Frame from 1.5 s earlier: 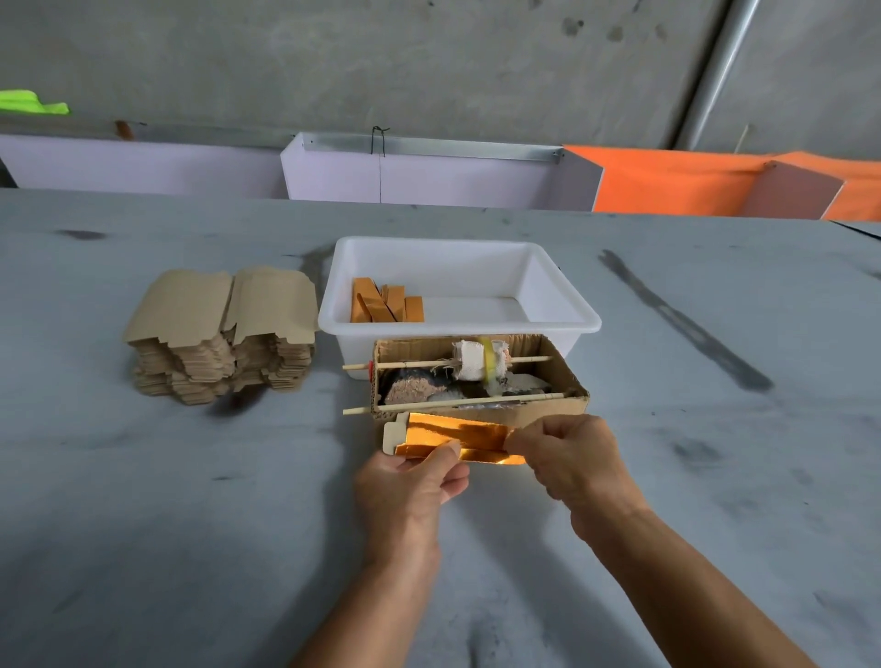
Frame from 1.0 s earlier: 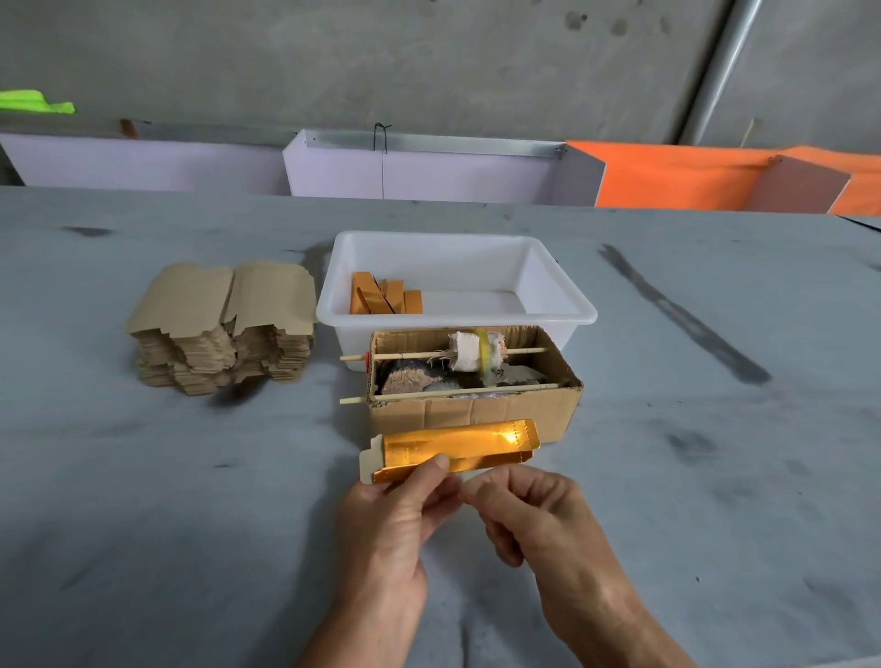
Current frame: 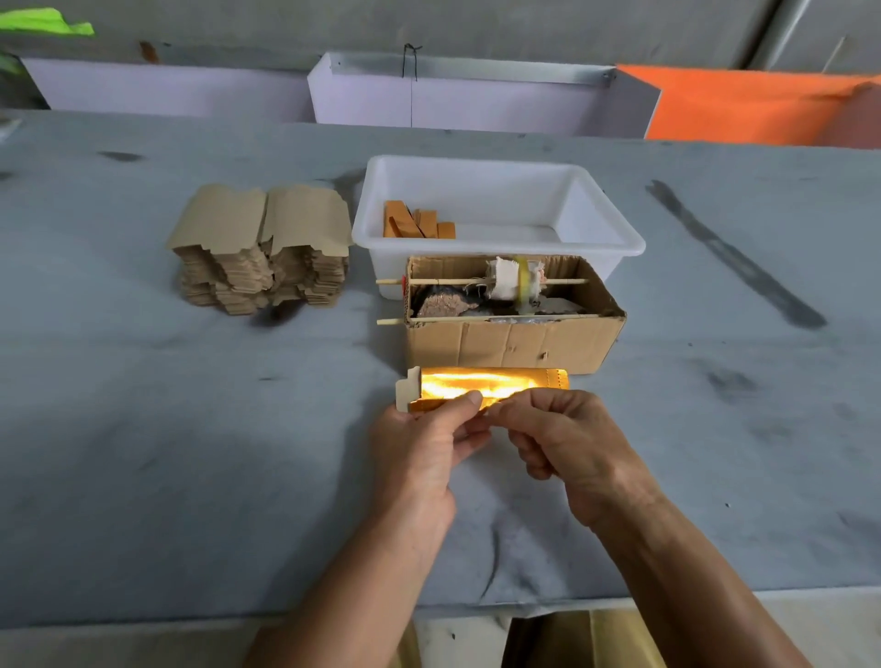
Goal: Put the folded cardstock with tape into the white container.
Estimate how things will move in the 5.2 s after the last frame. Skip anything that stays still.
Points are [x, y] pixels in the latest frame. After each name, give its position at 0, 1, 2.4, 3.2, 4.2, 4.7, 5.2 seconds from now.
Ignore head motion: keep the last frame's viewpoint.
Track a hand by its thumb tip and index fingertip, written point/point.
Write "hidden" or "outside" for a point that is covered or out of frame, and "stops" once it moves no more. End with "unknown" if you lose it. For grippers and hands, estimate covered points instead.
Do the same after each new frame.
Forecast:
folded gold cardstock sleeve: [482, 387] [476, 373] [470, 362] [465, 363] [475, 364] [484, 370] [497, 364]
left hand: [482, 400]/[472, 395] [473, 387]/[464, 381] [469, 367]/[475, 368] [469, 371]/[463, 367] [465, 362]/[451, 364] [476, 367]/[457, 366] [499, 362]/[476, 364]
right hand: [487, 413]/[488, 433] [476, 402]/[490, 423] [469, 390]/[493, 402] [466, 391]/[473, 411] [472, 388]/[474, 400] [490, 403]/[492, 416] [493, 374]/[495, 408]

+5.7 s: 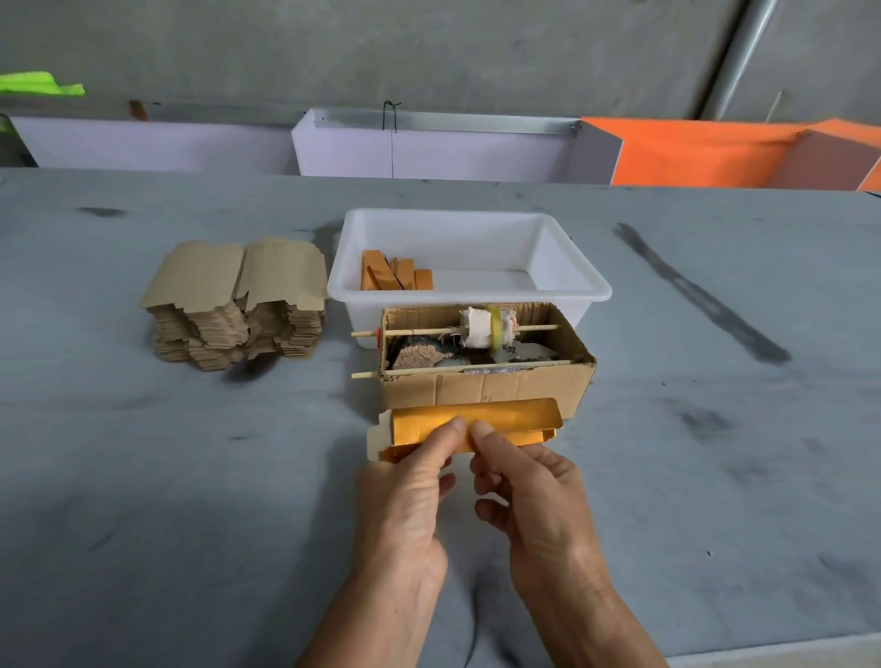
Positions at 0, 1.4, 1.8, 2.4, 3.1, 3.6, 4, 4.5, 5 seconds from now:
folded gold cardstock sleeve: [468, 426] [506, 427] [528, 422] [515, 412] [511, 417] [502, 420] [496, 419] [482, 407] [479, 404]
left hand: [460, 420]/[449, 429] [437, 425]/[430, 402] [494, 459]/[470, 401] [478, 388]/[468, 419] [464, 440]/[451, 371] [448, 425]/[430, 390] [462, 425]/[431, 392] [448, 397]/[437, 402] [445, 392]/[436, 403]
right hand: [469, 426]/[481, 470] [514, 458]/[525, 384] [534, 442]/[531, 402] [542, 387]/[524, 410] [528, 421]/[525, 419] [513, 426]/[523, 432] [503, 423]/[513, 433] [489, 409]/[500, 409] [490, 383]/[506, 407]

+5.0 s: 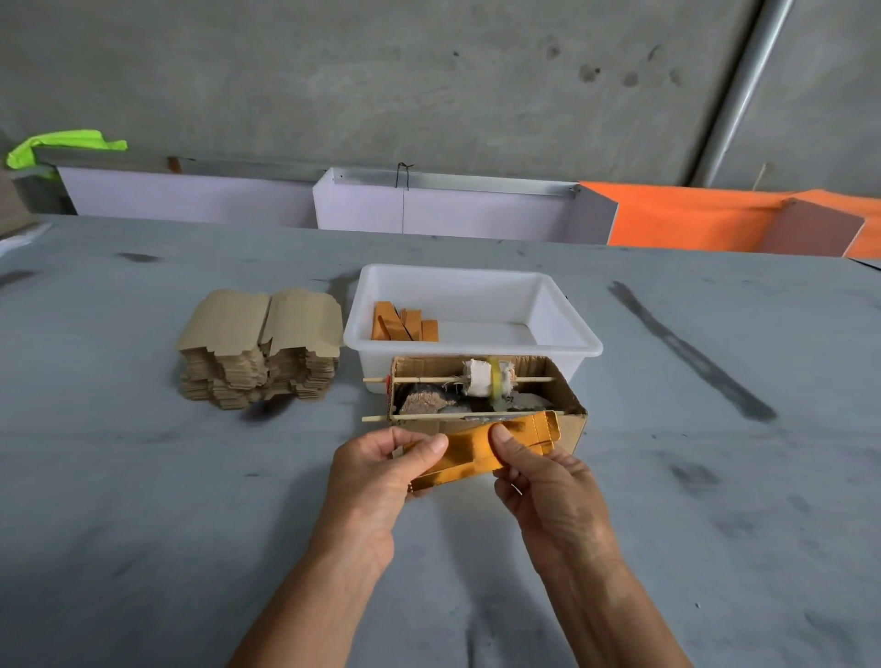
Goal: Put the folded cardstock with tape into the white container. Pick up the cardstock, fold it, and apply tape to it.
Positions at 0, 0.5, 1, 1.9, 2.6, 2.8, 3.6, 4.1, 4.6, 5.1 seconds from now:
folded gold cardstock sleeve: [478, 449] [460, 383] [436, 301] [425, 301] [383, 316] stops
gold cardstock blank with brown back: [303, 322] [303, 322] [303, 322] [303, 322] [303, 322] [303, 322] [303, 322] [303, 322] [299, 317] [296, 289]
left hand: [447, 437]/[440, 447] [422, 382]/[429, 395] [389, 346]/[395, 342] [394, 319]/[396, 306] [384, 330]/[394, 308] [383, 328]/[391, 309] [382, 331]/[390, 312] [348, 365]/[356, 327] [296, 420]/[308, 382] [285, 414]/[292, 383]
right hand: [488, 430]/[502, 453] [433, 391]/[436, 395] [426, 297]/[444, 294] [425, 303]/[437, 295] [387, 322]/[400, 314] [407, 308]/[415, 304] [410, 332]/[409, 340] [352, 299]/[365, 308] [297, 342]/[291, 331] [321, 269]/[305, 272]

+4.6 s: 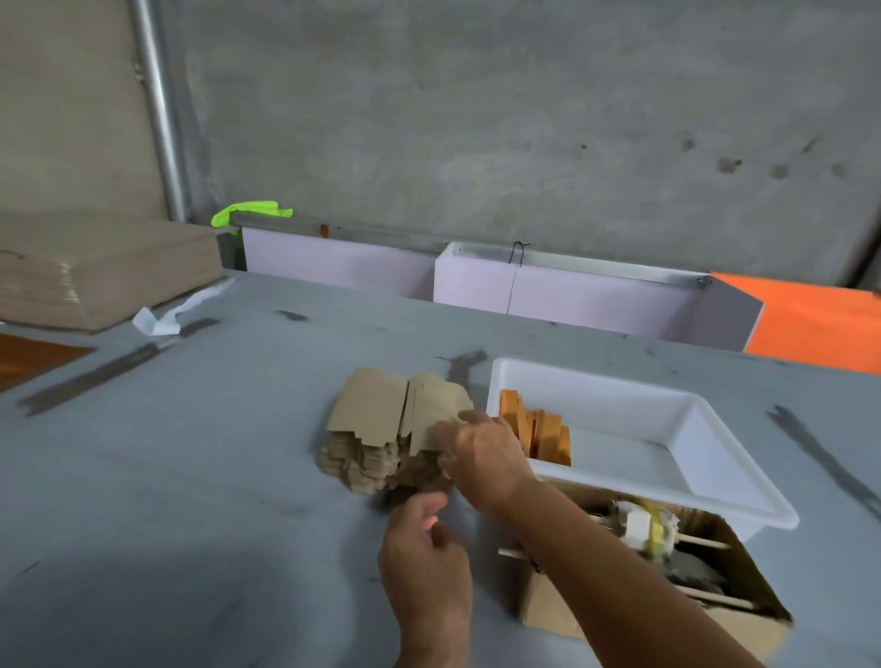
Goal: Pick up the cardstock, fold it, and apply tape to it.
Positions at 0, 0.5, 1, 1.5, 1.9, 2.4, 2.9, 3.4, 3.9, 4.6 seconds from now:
gold cardstock blank with brown back: [436, 410] [441, 386] [538, 489] [641, 613] outside outside outside outside outside outside
left hand: [428, 531]/[446, 491] [418, 523]/[433, 493] [488, 484]/[483, 477] [557, 573]/[557, 585] [588, 632]/[600, 634] outside outside outside outside outside
right hand: [438, 444]/[432, 429] [478, 379]/[459, 377] [620, 483]/[605, 489] outside outside/[756, 651] outside outside outside outside outside

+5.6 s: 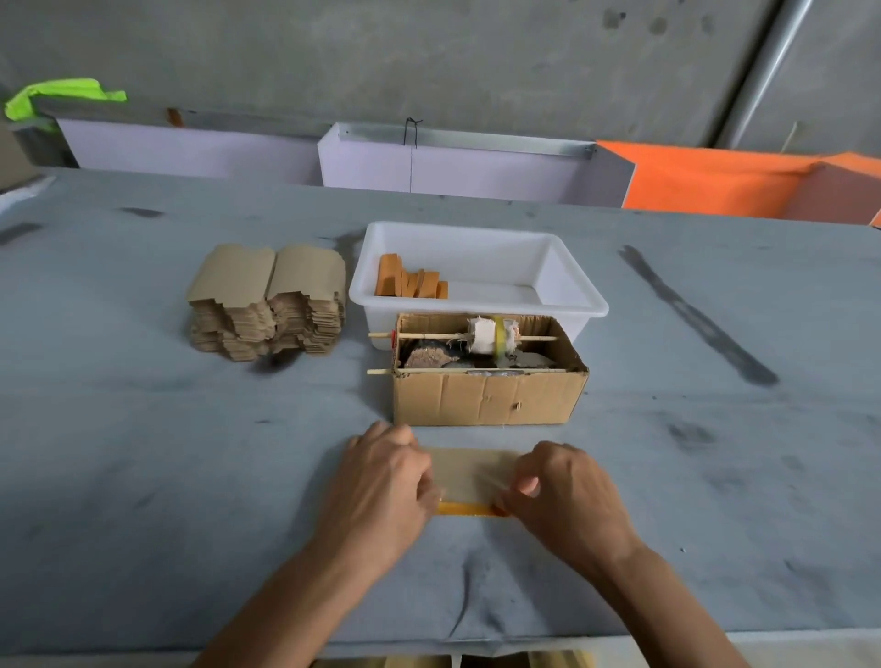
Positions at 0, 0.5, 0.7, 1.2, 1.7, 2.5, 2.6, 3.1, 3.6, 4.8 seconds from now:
left hand: [451, 473]/[438, 468] [454, 469]/[442, 440] [452, 469]/[440, 432] [437, 428]/[442, 428] [432, 441]/[440, 447] [423, 478]/[423, 485] [424, 483]/[420, 489] [440, 520]/[440, 501] [403, 460]/[432, 453] [427, 451]/[437, 440]
right hand: [497, 473]/[506, 478] [494, 464]/[489, 428] [502, 445]/[488, 419] [507, 444]/[495, 443] [502, 442]/[487, 448] [505, 468]/[508, 474] [505, 469]/[509, 478] [507, 512]/[494, 488] [535, 475]/[506, 467] [501, 456]/[497, 454]

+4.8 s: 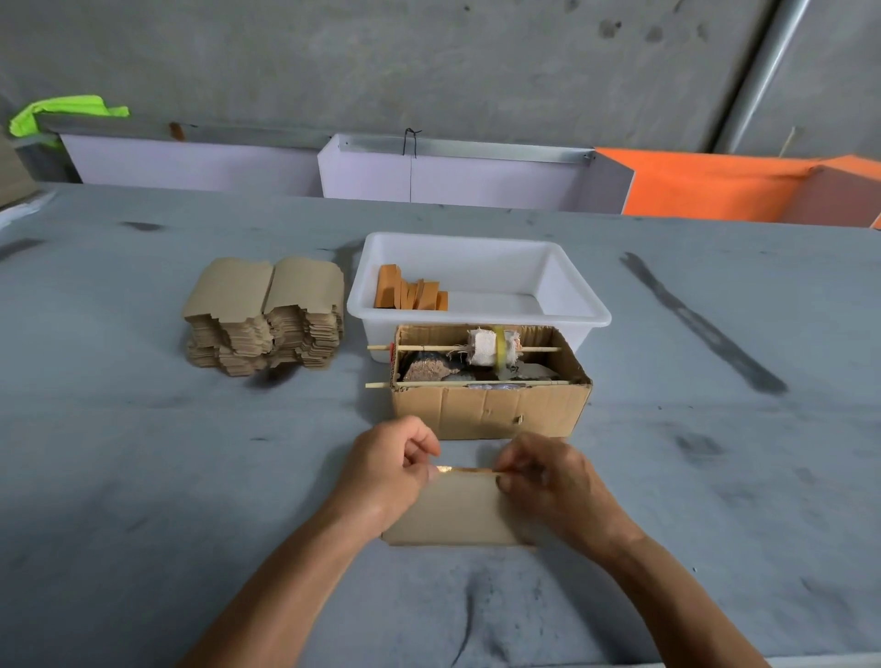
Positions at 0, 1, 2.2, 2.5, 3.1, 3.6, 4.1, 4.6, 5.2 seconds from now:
gold cardstock blank with brown back: [460, 505] [504, 453] [496, 451] [499, 461] [500, 468] [502, 467] [501, 461] [502, 465] [477, 447]
left hand: [427, 467]/[437, 457] [453, 467]/[459, 447] [482, 457]/[484, 459] [483, 450]/[493, 461] [482, 478]/[488, 464] [480, 462]/[491, 460] [470, 467]/[485, 461] [472, 465]/[482, 460] [491, 450]/[480, 430]
right hand: [503, 472]/[500, 471] [545, 475]/[509, 450] [486, 457]/[485, 452] [491, 447]/[485, 459] [517, 440]/[508, 447] [546, 422]/[552, 423] [539, 453]/[535, 466] [537, 455]/[558, 491] [539, 449]/[541, 471]

